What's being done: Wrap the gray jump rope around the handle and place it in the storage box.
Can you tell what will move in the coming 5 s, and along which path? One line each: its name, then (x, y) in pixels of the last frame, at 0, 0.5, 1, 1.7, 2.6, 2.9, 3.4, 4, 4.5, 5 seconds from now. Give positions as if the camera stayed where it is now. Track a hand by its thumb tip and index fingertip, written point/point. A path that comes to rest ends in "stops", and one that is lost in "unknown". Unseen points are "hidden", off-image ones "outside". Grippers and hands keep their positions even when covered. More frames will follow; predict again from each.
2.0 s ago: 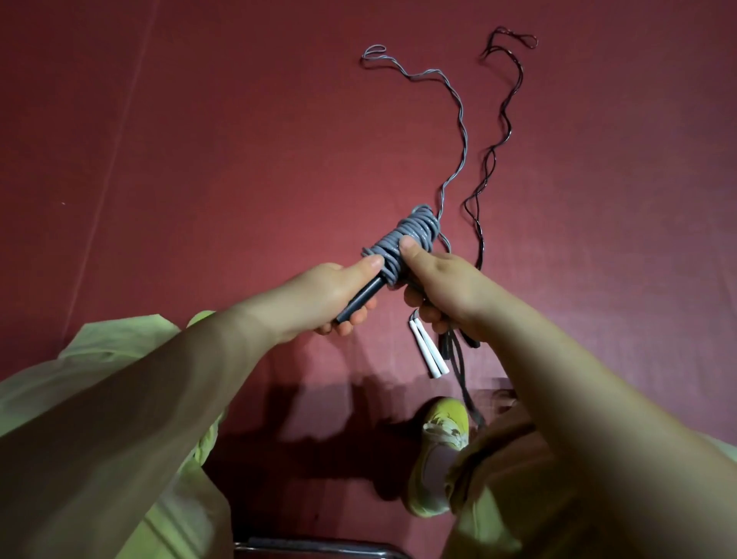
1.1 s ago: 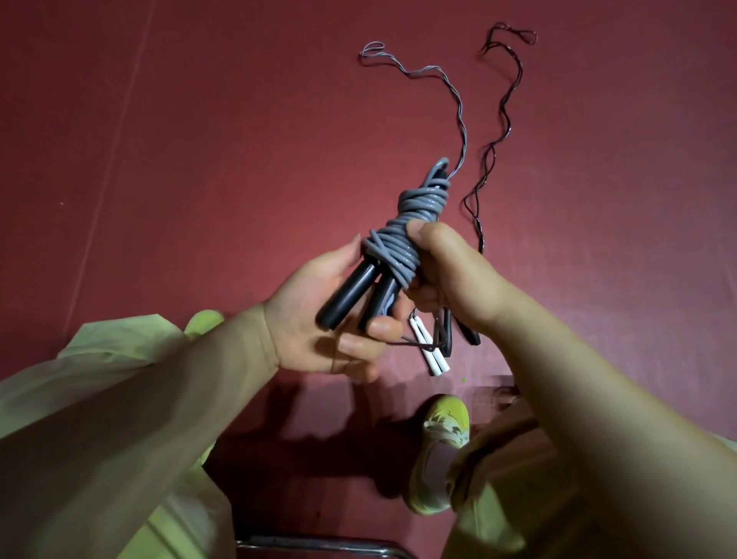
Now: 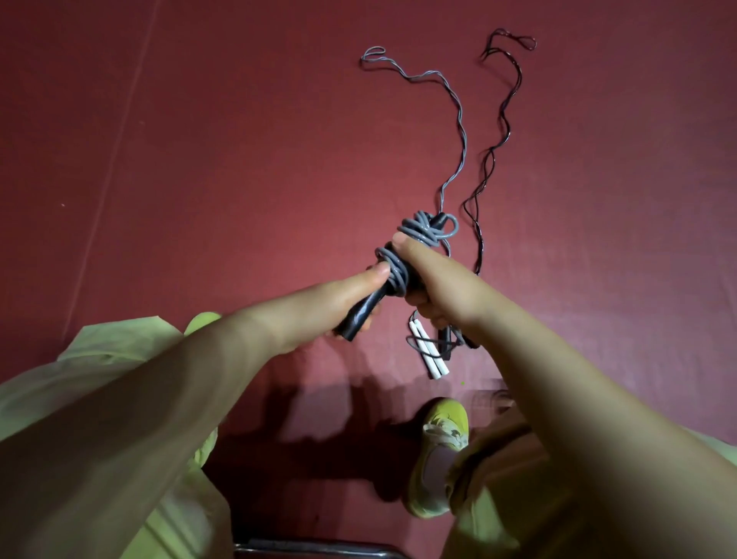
gray jump rope with black handles: (397, 267) (393, 263) (396, 250) (394, 249) (400, 263) (395, 269) (383, 261) (395, 263) (383, 281) (363, 262)
left hand: (401, 265)/(388, 306) (400, 292)/(373, 292) (363, 226)/(418, 324) (383, 243)/(374, 295) (384, 231)/(429, 333) (381, 237)/(401, 322) (397, 265)/(374, 291) (399, 274)/(385, 286) (403, 304)/(395, 217) (381, 277)/(381, 231)
right hand: (384, 236)/(414, 282) (394, 234)/(403, 284) (405, 229)/(412, 260) (396, 230)/(402, 277) (406, 233)/(398, 269) (397, 226)/(417, 277) (390, 234)/(396, 271) (407, 223)/(398, 255) (397, 246)/(388, 267) (401, 256)/(399, 259)

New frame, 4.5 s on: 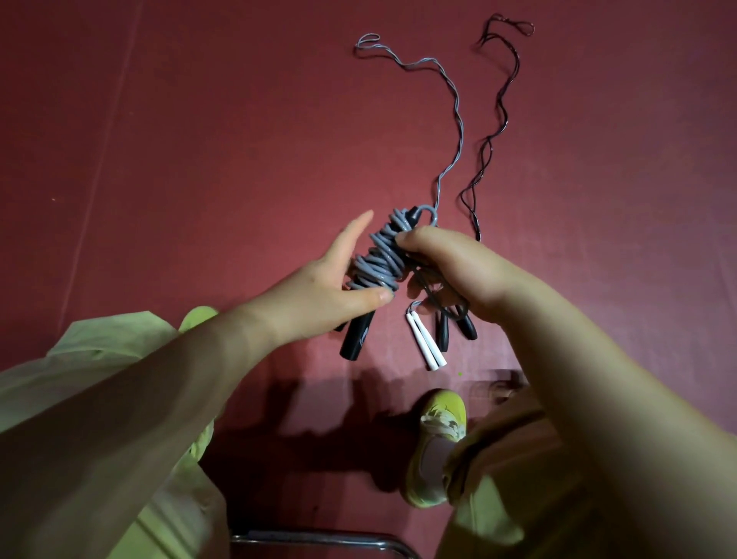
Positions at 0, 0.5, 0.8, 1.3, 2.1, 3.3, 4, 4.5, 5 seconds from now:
gray jump rope with black handles: (375, 271) (356, 252) (356, 251) (367, 264) (371, 286) (361, 310) (359, 327) (368, 286) (674, 324)
left hand: (396, 294)/(388, 205) (373, 266)/(374, 219) (380, 269)/(370, 210) (372, 228)/(383, 221) (395, 294)/(399, 215) (375, 319)/(398, 258) (380, 337)/(384, 322) (399, 277)/(394, 268) (728, 315)/(694, 312)
right hand: (390, 235)/(381, 256) (395, 245)/(392, 249) (418, 222)/(405, 229) (416, 201)/(403, 207) (399, 225)/(400, 242) (380, 255)/(371, 245) (385, 257)/(397, 271) (455, 223)/(442, 246) (712, 338)/(657, 337)

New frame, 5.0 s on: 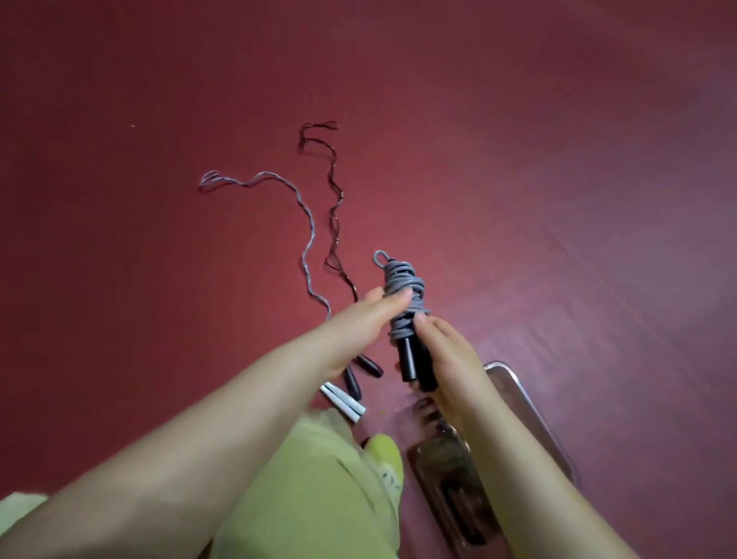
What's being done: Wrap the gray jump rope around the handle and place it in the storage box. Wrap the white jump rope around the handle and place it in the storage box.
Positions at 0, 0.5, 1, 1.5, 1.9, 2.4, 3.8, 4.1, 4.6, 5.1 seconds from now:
gray jump rope with black handles: (407, 311) (510, 426) (493, 442) (484, 436) (484, 436) (484, 436) hidden hidden hidden hidden
jump rope with white handles: (341, 400) (341, 400) (341, 400) (341, 400) (324, 383) (314, 410) (176, 392) (156, 342) (206, 382) (194, 357)
left hand: (414, 294)/(416, 297) (519, 406)/(485, 393) (463, 381)/(453, 373) (325, 340)/(322, 336) (296, 377)/(300, 382) (272, 379)/(279, 391) (185, 366)/(199, 373) (167, 313)/(186, 303) (234, 385)/(247, 371) (207, 328)/(224, 326)
right hand: (408, 314)/(396, 326) (513, 429)/(510, 434) (497, 407)/(497, 423) (355, 356)/(352, 352) (309, 379)/(322, 388) (310, 388)/(310, 388) (206, 297)/(219, 344) (173, 308)/(192, 363) (216, 325)/(223, 330) (224, 312)/(207, 314)

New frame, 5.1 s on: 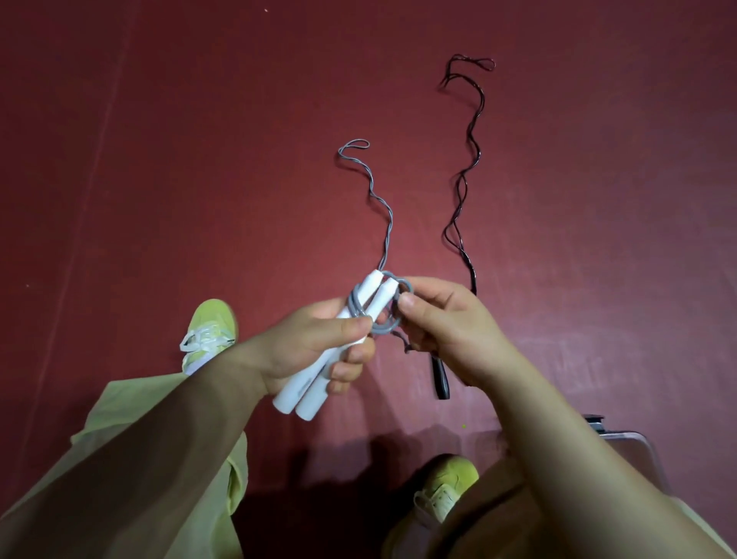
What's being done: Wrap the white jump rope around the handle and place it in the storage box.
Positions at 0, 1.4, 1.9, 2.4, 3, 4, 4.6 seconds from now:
jump rope with white handles: (341, 343) (380, 396) (345, 343) (365, 334) (369, 341) (369, 331) (389, 342)
left hand: (378, 321)/(390, 318) (404, 402)/(385, 412) (383, 302)/(381, 333) (385, 306)/(392, 346) (389, 354)/(367, 347) (379, 332)/(350, 348) (389, 314)/(410, 367)
right hand: (394, 299)/(371, 294) (393, 358)/(404, 361) (396, 295)/(394, 322) (408, 293)/(407, 328) (393, 303)/(394, 339) (390, 304)/(384, 353) (417, 316)/(403, 319)

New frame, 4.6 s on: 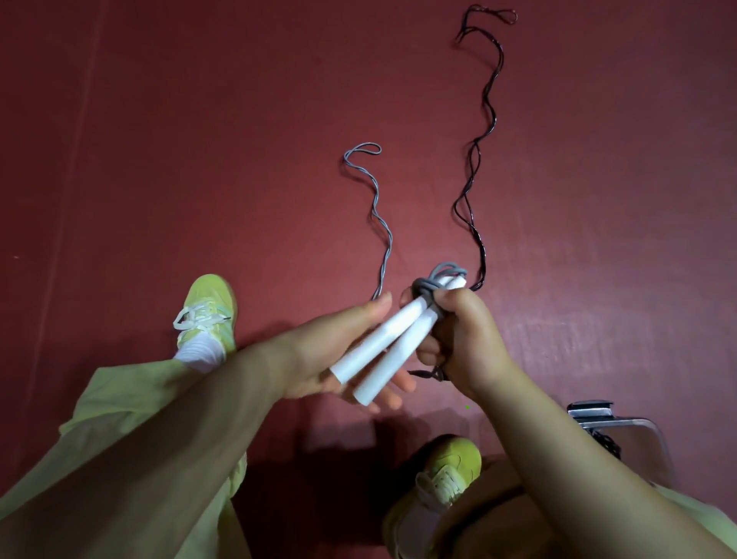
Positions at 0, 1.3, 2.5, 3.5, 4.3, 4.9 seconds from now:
jump rope with white handles: (397, 331) (370, 322) (380, 315) (392, 334) (384, 318) (396, 332)
left hand: (398, 301)/(420, 357) (381, 335)/(348, 342) (372, 308)/(349, 350) (398, 315)/(391, 343) (386, 306)/(378, 348) (393, 304)/(415, 361)
right hand: (429, 301)/(412, 303) (396, 288)/(396, 342) (397, 309)/(386, 327) (411, 297)/(422, 325) (412, 289)/(420, 339) (422, 284)/(418, 320)

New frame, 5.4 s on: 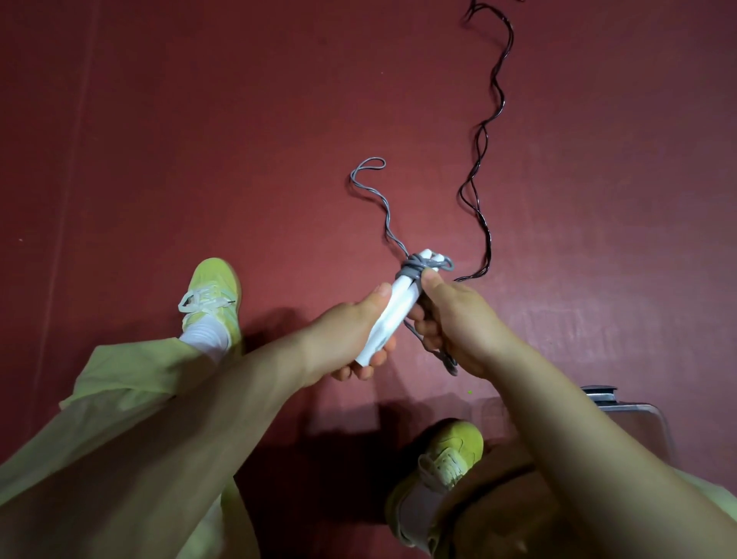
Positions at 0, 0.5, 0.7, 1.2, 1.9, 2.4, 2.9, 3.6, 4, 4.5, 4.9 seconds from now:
jump rope with white handles: (395, 307) (391, 297) (394, 305) (407, 322) (385, 310) (405, 314) hidden hidden hidden hidden hidden
left hand: (388, 283)/(392, 344) (397, 302)/(366, 312) (407, 320)/(374, 316) (386, 270)/(436, 366) (380, 285)/(387, 331) (412, 307)/(369, 342) unknown
right hand: (421, 269)/(417, 307) (411, 263)/(397, 307) (411, 272)/(411, 310) (441, 290)/(393, 294) (405, 283)/(404, 304) (426, 266)/(428, 320) unknown

